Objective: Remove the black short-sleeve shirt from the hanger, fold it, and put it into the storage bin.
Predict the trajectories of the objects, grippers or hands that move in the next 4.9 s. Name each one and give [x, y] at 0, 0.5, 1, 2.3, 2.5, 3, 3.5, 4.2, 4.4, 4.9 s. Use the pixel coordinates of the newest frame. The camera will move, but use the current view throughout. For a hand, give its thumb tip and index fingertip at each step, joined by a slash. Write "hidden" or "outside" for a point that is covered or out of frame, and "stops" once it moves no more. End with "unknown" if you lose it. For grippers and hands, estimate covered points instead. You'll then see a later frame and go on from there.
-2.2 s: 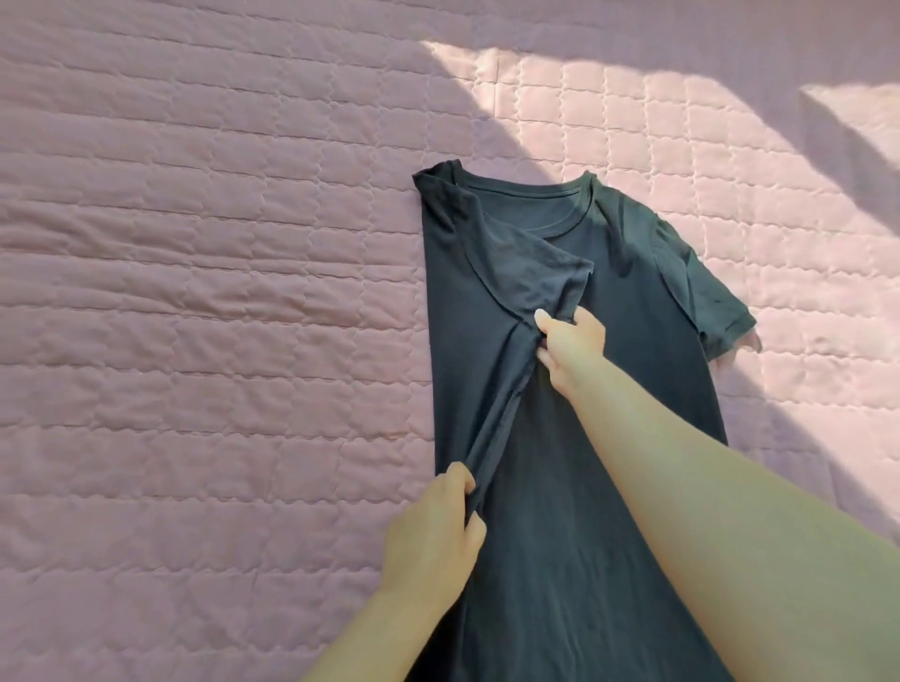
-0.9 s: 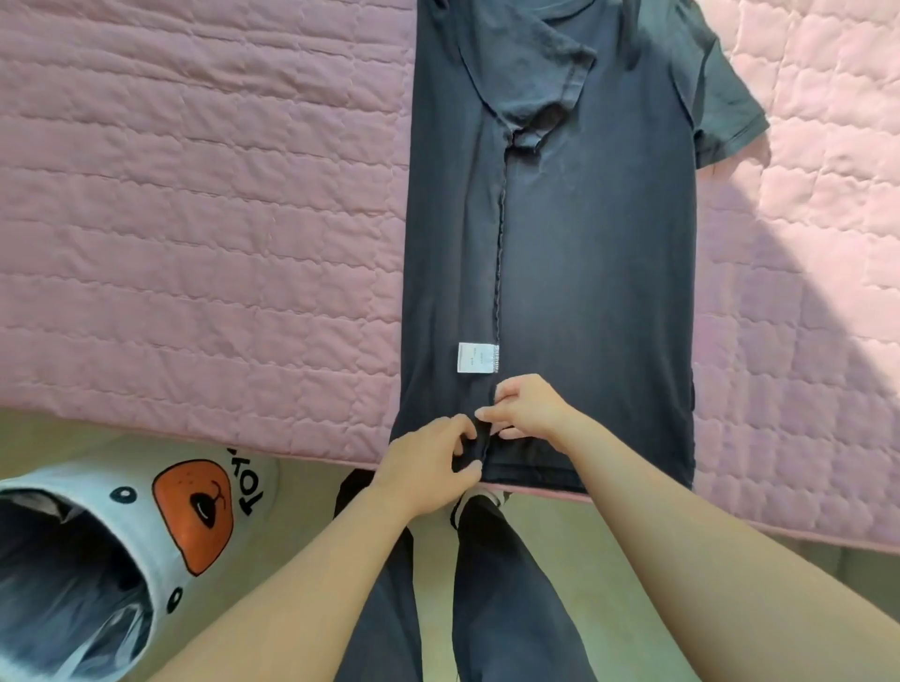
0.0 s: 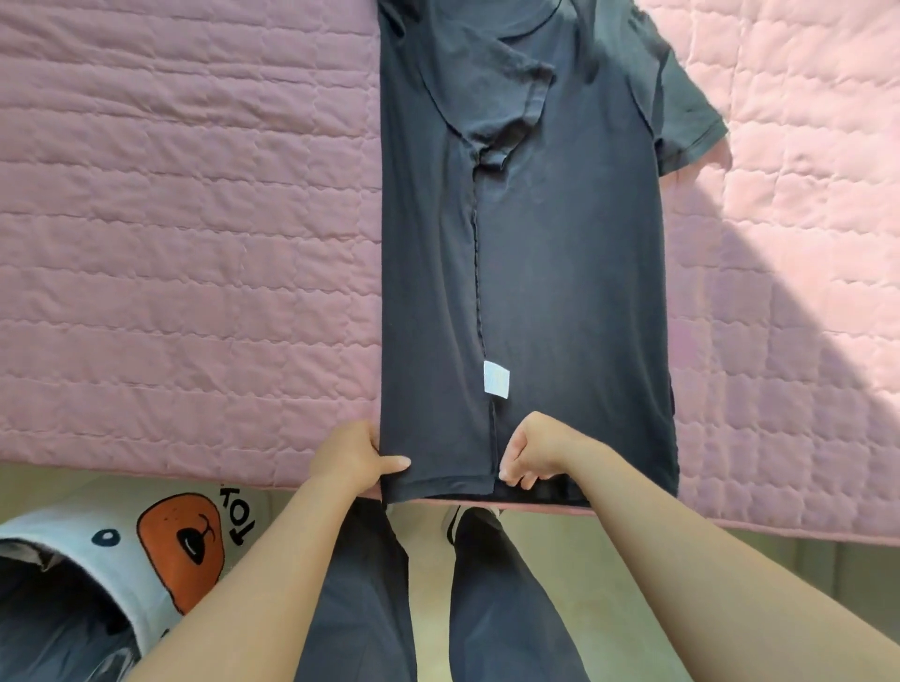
black short-sleeve shirt: [532, 260] [528, 235] [514, 208] [533, 231] [553, 229] [552, 216] [502, 206] [481, 194] [478, 194] [486, 206]
left hand: [405, 457]/[381, 453] [433, 241]/[431, 204] [433, 112]/[418, 27] [646, 136]/[659, 51] [646, 144]/[657, 49] [652, 94]/[653, 58] [522, 71]/[506, 69] [436, 47]/[431, 60] [428, 57]/[421, 60] [496, 156]/[501, 136]
right hand: [510, 473]/[509, 478] [534, 267]/[529, 281] [505, 97]/[509, 93] [712, 99]/[720, 98] [793, 27]/[780, 54] [742, 40]/[739, 42] [536, 105]/[521, 98] outside [562, 18]/outside [536, 257]/[553, 244]

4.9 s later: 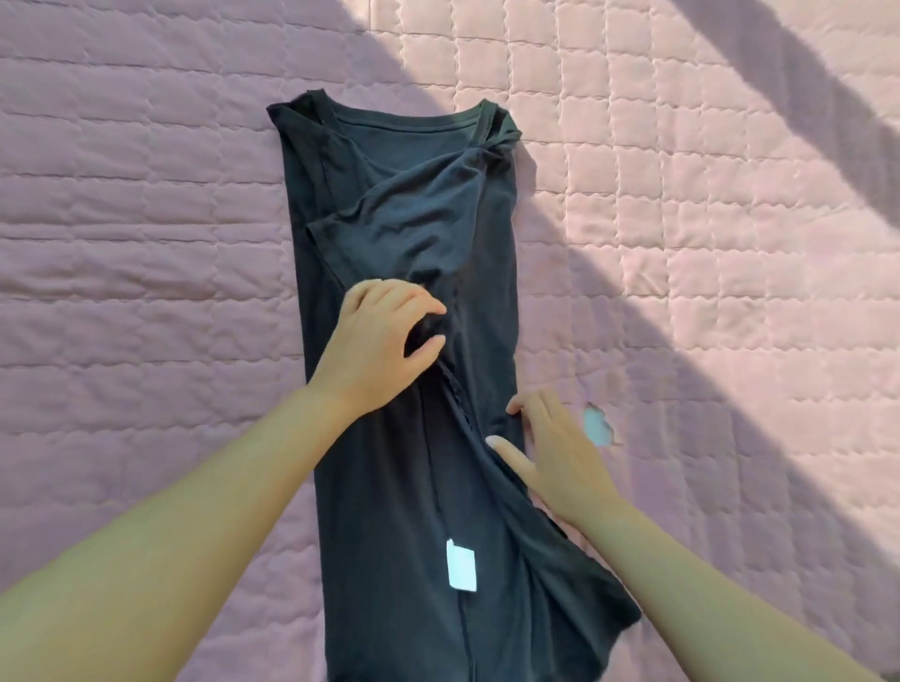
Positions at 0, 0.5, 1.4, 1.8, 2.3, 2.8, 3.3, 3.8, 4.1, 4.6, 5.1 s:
black short-sleeve shirt: [429, 387] [428, 410] [425, 427] [424, 415] [417, 377] [419, 365] [413, 379] [417, 394] [420, 402] [424, 412] [415, 359]
left hand: [434, 335]/[437, 312] [461, 571]/[500, 516] [442, 538]/[428, 529] [402, 336]/[393, 339] [366, 256]/[364, 245] [333, 202]/[312, 207] [417, 304]/[428, 246] [365, 588]/[425, 526] [320, 623]/[409, 591] [363, 603]/[405, 560] [339, 439]/[335, 450]
right hand: [492, 439]/[508, 414] [567, 654]/[550, 607] [528, 551]/[543, 536] [506, 366]/[500, 352] [519, 166]/[478, 155] [523, 125]/[514, 117] [451, 259]/[458, 209] [504, 614]/[470, 561] [567, 594]/[496, 576] [515, 587]/[475, 573] [492, 428]/[499, 435]

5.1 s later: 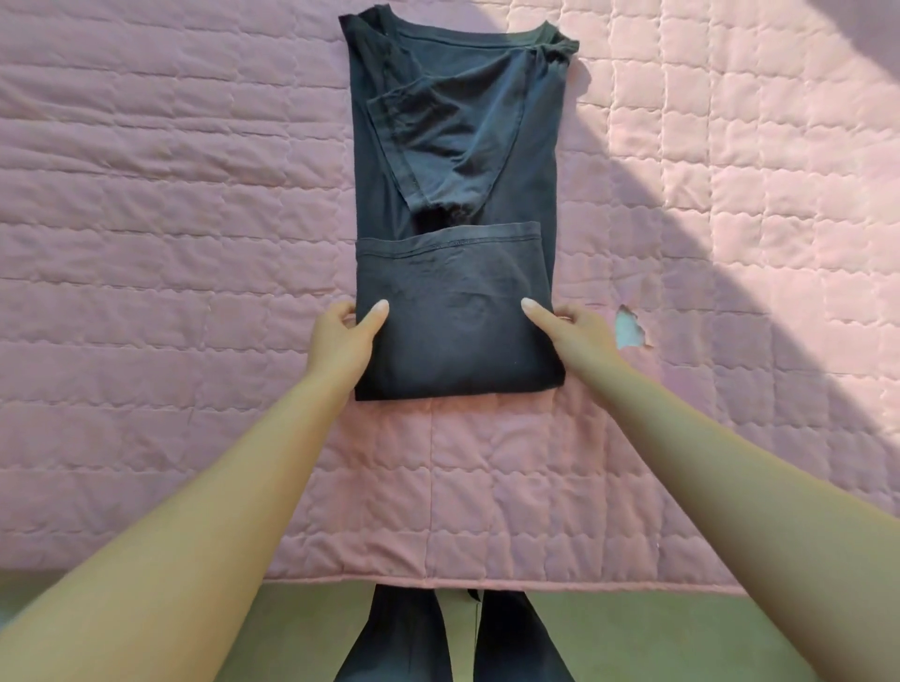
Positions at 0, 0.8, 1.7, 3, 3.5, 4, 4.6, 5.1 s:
black short-sleeve shirt: [457, 232] [457, 222] [469, 375] [465, 261] [424, 293] [100, 555] outside outside
left hand: [384, 301]/[380, 317] [332, 310]/[415, 274] [351, 475]/[452, 437] [377, 235]/[359, 256] [312, 282]/[313, 307] outside outside outside
right hand: [524, 300]/[530, 315] [555, 304]/[503, 272] [612, 465]/[492, 427] [551, 232]/[579, 251] [515, 258]/[521, 261] [191, 438]/[217, 433] outside outside

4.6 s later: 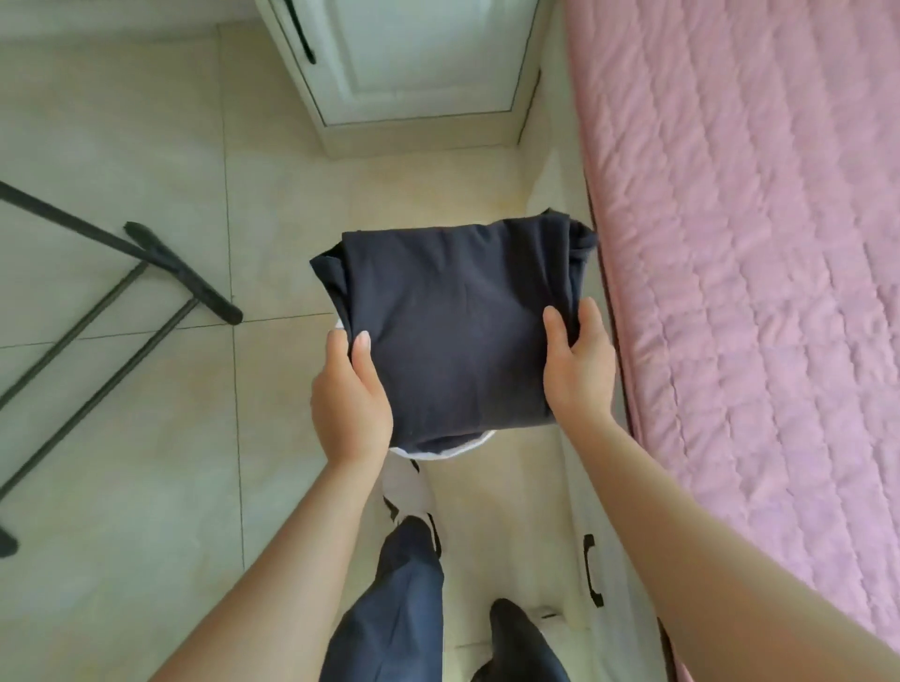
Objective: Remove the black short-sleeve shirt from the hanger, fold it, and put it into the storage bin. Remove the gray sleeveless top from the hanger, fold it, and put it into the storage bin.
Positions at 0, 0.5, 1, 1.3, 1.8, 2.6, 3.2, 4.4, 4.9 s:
black short-sleeve shirt: [457, 335] [421, 306] [436, 354] [437, 358] [437, 358] hidden hidden hidden hidden
left hand: [355, 333]/[355, 363] [355, 330]/[357, 341] [377, 370]/[371, 372] [388, 363]/[376, 355] [153, 226]/[183, 232] unknown
right hand: [556, 305]/[572, 293] [482, 307]/[495, 299] [488, 342]/[500, 340] [473, 338]/[481, 331] [384, 150]/[365, 167] unknown

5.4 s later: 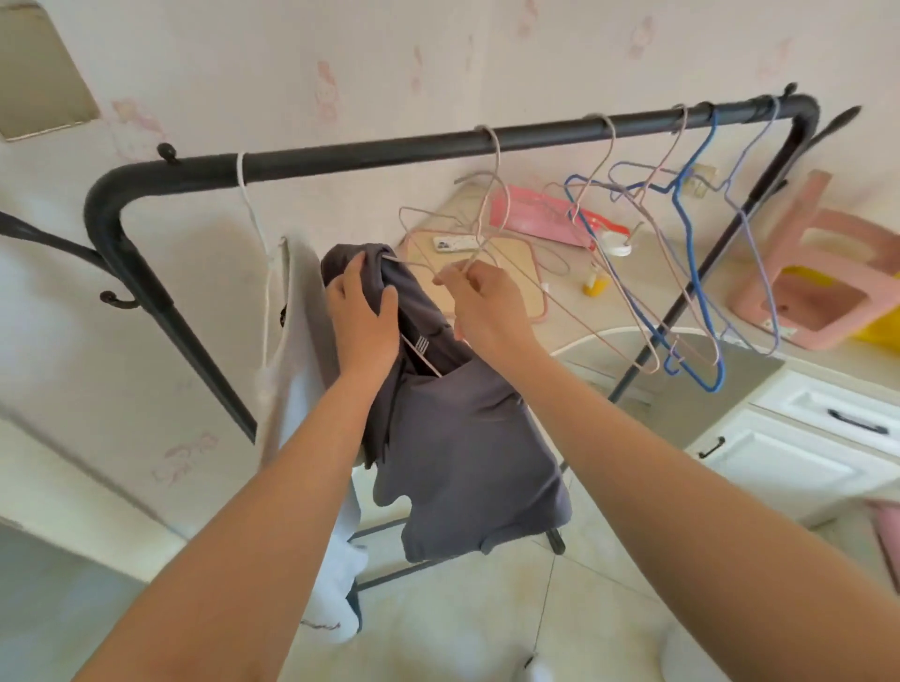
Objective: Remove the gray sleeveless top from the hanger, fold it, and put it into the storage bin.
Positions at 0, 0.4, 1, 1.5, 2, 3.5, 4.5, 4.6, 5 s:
gray sleeveless hooded top: [457, 436] [504, 520] [539, 602] [533, 571] [456, 550] [466, 575] outside outside outside
pink wire hanger: [464, 309] [536, 414] [634, 540] [660, 523] [491, 430] [396, 313] hidden hidden hidden
left hand: [384, 286]/[358, 251] [425, 390]/[427, 372] [470, 525]/[466, 519] [439, 498]/[441, 501] [404, 448]/[406, 450] [496, 480]/[490, 484] outside outside outside
right hand: [448, 265]/[441, 289] [530, 373]/[516, 406] [611, 488]/[620, 532] [665, 482]/[672, 524] [507, 395]/[494, 406] [556, 453]/[533, 434] outside outside outside

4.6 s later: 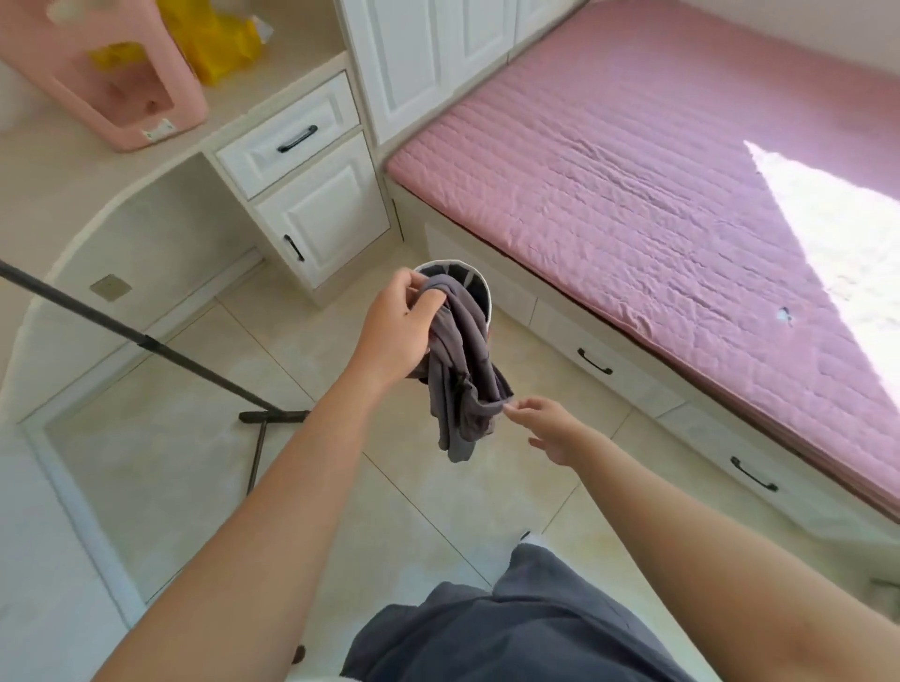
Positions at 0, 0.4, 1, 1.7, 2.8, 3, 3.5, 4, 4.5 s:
gray sleeveless hooded top: [461, 373] [557, 343] [659, 284] [748, 186] [719, 218] [714, 221] [712, 243] [705, 259] [707, 257]
left hand: [434, 286]/[436, 292] [555, 233]/[556, 240] [614, 171]/[603, 181] [729, 63]/[717, 70] [730, 132]/[725, 139] [727, 124]/[729, 129] [715, 163]/[721, 153] [654, 285]/[662, 274] [606, 304]/[628, 285]
right hand: [501, 409]/[508, 414] [588, 374]/[585, 366] [830, 236]/[813, 239] outside [837, 170]/[831, 175] [830, 165]/[826, 168] [785, 192]/[796, 185] [691, 298]/[694, 299] [711, 350]/[706, 337]

